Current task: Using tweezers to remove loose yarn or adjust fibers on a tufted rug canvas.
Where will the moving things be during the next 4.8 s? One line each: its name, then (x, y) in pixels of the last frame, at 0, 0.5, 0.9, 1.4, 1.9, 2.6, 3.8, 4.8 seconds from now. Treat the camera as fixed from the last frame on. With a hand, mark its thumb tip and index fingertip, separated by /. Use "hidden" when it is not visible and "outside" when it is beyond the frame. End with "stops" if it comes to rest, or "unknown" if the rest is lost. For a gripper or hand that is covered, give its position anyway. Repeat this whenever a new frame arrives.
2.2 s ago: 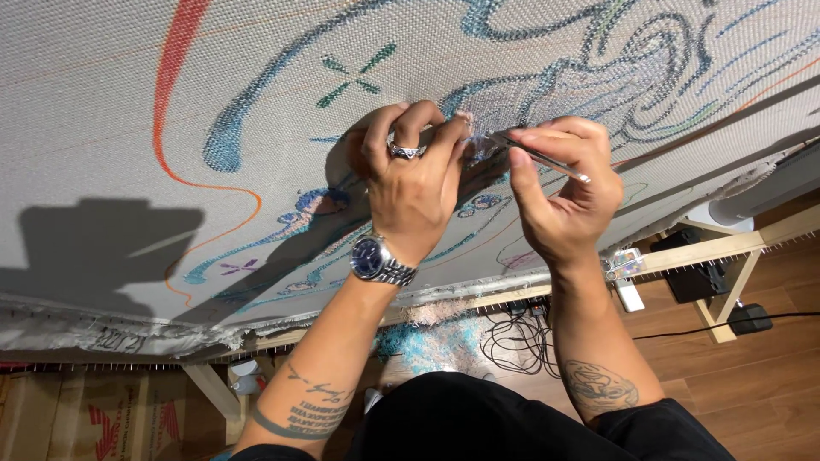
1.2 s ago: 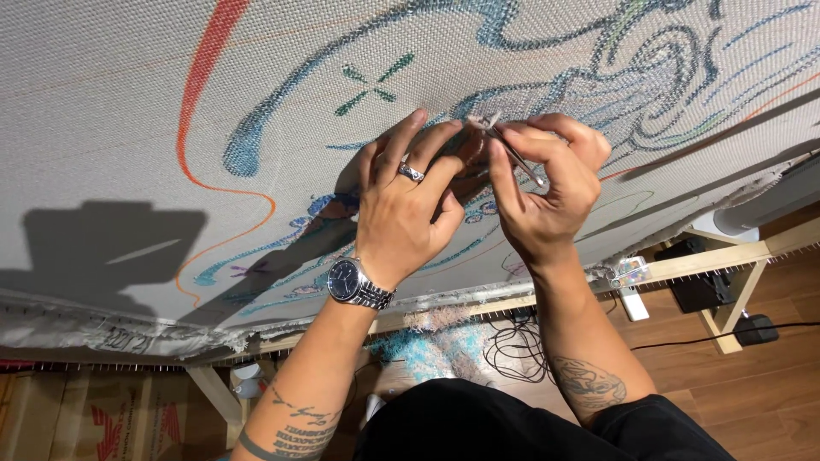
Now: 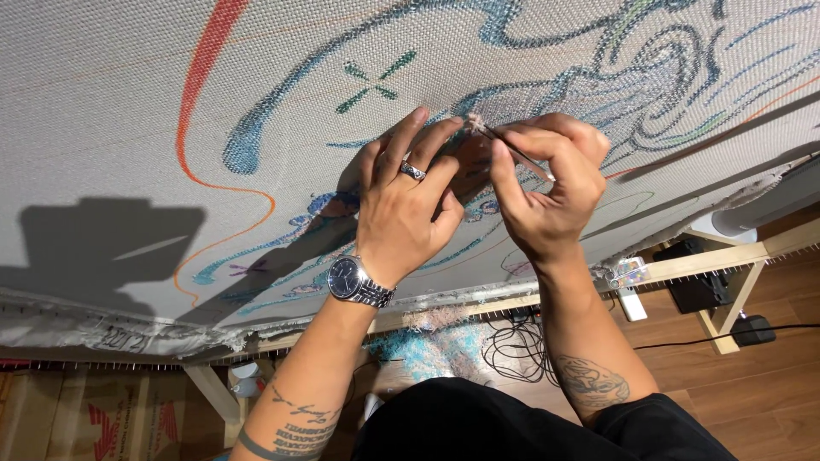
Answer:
metal tweezers: (518, 154) (526, 169) (514, 151) (509, 153) (525, 172) (526, 171) (515, 159) (513, 167)

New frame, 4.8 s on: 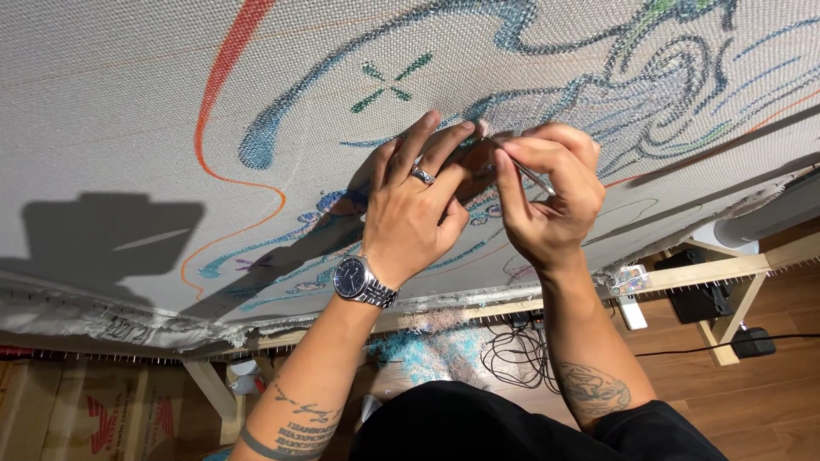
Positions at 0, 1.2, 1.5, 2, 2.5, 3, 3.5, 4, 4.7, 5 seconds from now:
metal tweezers: (525, 169) (505, 158) (516, 190) (518, 178) (555, 184) (558, 185) (542, 179) (636, 171) (674, 185) (688, 174)
pale pink yarn tuft: (484, 131) (477, 122) (480, 139) (481, 131) (485, 136) (501, 137) (485, 150) (533, 150) (581, 142) (605, 151)
left hand: (453, 196)/(461, 180) (454, 196)/(463, 174) (456, 196)/(466, 173) (454, 198)/(465, 173) (490, 150)/(481, 131) (501, 127)/(490, 120) (477, 152)/(469, 145) (568, 173)/(519, 156) (630, 221)/(597, 208) (642, 164)/(603, 150)
right hand: (499, 149)/(503, 150) (484, 134)/(492, 140) (484, 165)/(495, 169) (490, 146)/(493, 149) (526, 168)/(535, 166) (528, 168)/(538, 167) (524, 161)/(533, 150) (609, 166)/(600, 147) (683, 166)/(683, 156) (685, 165)/(688, 153)

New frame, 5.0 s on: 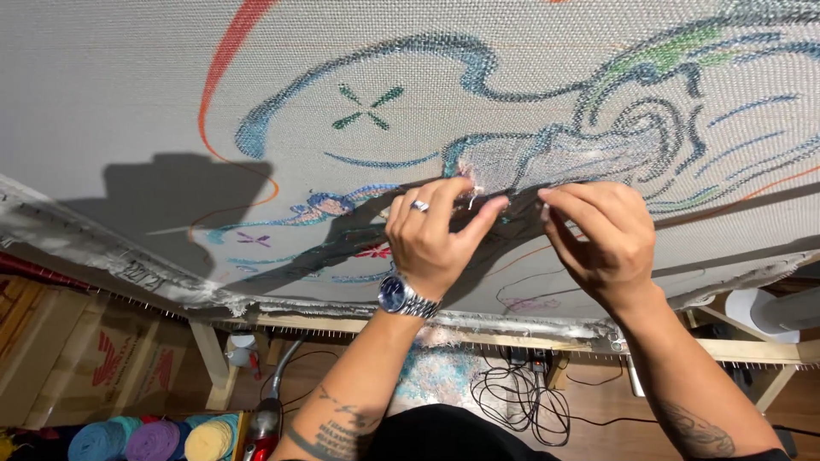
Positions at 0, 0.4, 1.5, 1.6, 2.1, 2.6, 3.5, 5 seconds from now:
metal tweezers: (543, 213) (528, 208) (454, 193) (457, 213) (445, 187) (453, 195) (447, 187) (445, 194)
pale pink yarn tuft: (471, 184) (451, 182) hidden hidden hidden hidden hidden hidden
left hand: (504, 200)/(468, 184) (491, 239)/(474, 237) (439, 183)/(432, 138) (437, 184)/(429, 138) (420, 192)/(425, 138) (423, 189)/(425, 141) (416, 186)/(419, 144) (412, 188)/(418, 146)
right hand: (544, 205)/(540, 194) (515, 190)/(509, 185) (435, 183)/(439, 183) (432, 199)/(438, 206) (431, 172)/(434, 173) (436, 181)/(442, 178) (434, 172)/(434, 171) (431, 179)/(433, 179)

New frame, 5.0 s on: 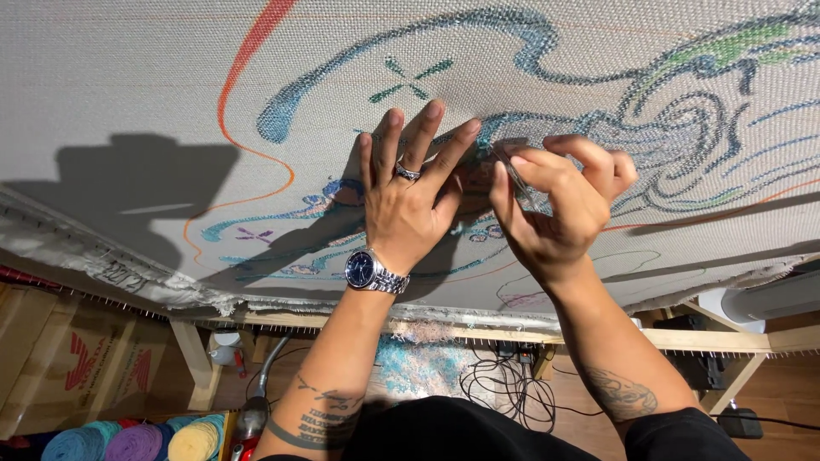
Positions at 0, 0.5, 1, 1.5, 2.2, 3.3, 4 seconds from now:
metal tweezers: (518, 182) (508, 203) (503, 178) (509, 189) (516, 191) (522, 198) (517, 218)
left hand: (455, 173)/(475, 128) (468, 171)/(474, 128) (454, 175)/(475, 126) (460, 175)/(474, 129) (461, 176)/(475, 129) (467, 179)/(477, 130) (470, 180)/(476, 129)
right hand: (501, 164)/(510, 164) (484, 180)/(488, 187) (488, 160)/(492, 162) (495, 169)/(500, 174) (501, 175)/(511, 179) (500, 175)/(511, 180) (492, 192)/(501, 199)

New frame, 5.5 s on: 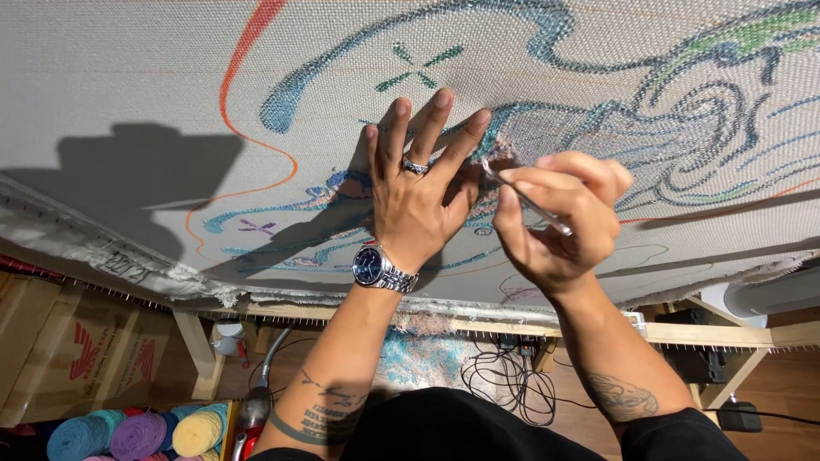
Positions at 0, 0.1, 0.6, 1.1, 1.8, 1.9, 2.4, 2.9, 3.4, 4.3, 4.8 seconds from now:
metal tweezers: (534, 204) (538, 185) (529, 191) (521, 163) (521, 168) (519, 164) (525, 188) (516, 180) (515, 169) (511, 164) (516, 169)
left hand: (476, 172)/(487, 119) (479, 170)/(486, 120) (482, 170)/(485, 121) (473, 171)/(487, 118) (478, 168)/(487, 118) (476, 167)/(487, 118) (485, 169)/(486, 118) (445, 170)/(485, 119) (432, 160)/(480, 122) (434, 167)/(474, 121) (437, 169)/(474, 123)
right hand: (505, 184)/(521, 194) (513, 166)/(524, 168) (501, 167)/(510, 177) (500, 149)/(511, 151) (504, 153)/(517, 160) (499, 147)/(512, 154) (500, 165)/(511, 168) (499, 156)/(505, 166) (496, 152)/(506, 157) (496, 149)/(500, 154) (498, 151)/(508, 156)

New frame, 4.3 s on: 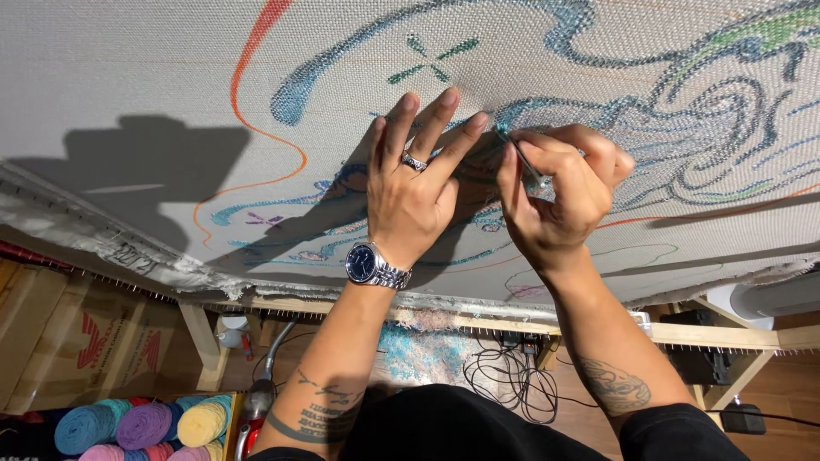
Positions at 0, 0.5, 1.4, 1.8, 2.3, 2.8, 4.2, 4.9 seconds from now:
metal tweezers: (524, 161) (530, 167) (522, 162) (528, 194) (524, 185) (522, 161) (525, 162) (567, 171)
teal yarn tuft: (502, 129) (504, 130) (496, 131) (489, 156) (491, 144) (497, 132) (500, 130) (513, 175)
left hand: (444, 164)/(486, 117) (447, 166)/(487, 119) (446, 168)/(485, 118) (447, 169)/(484, 118) (447, 169)/(483, 120) (446, 170)/(484, 117) (447, 171)/(483, 116) (483, 171)/(486, 129)
right hand: (510, 146)/(514, 151) (511, 148)/(523, 153) (502, 146)/(511, 149) (505, 164)/(517, 177) (500, 153)/(508, 165) (505, 143)/(512, 148) (508, 144)/(514, 151) (534, 179)/(548, 163)

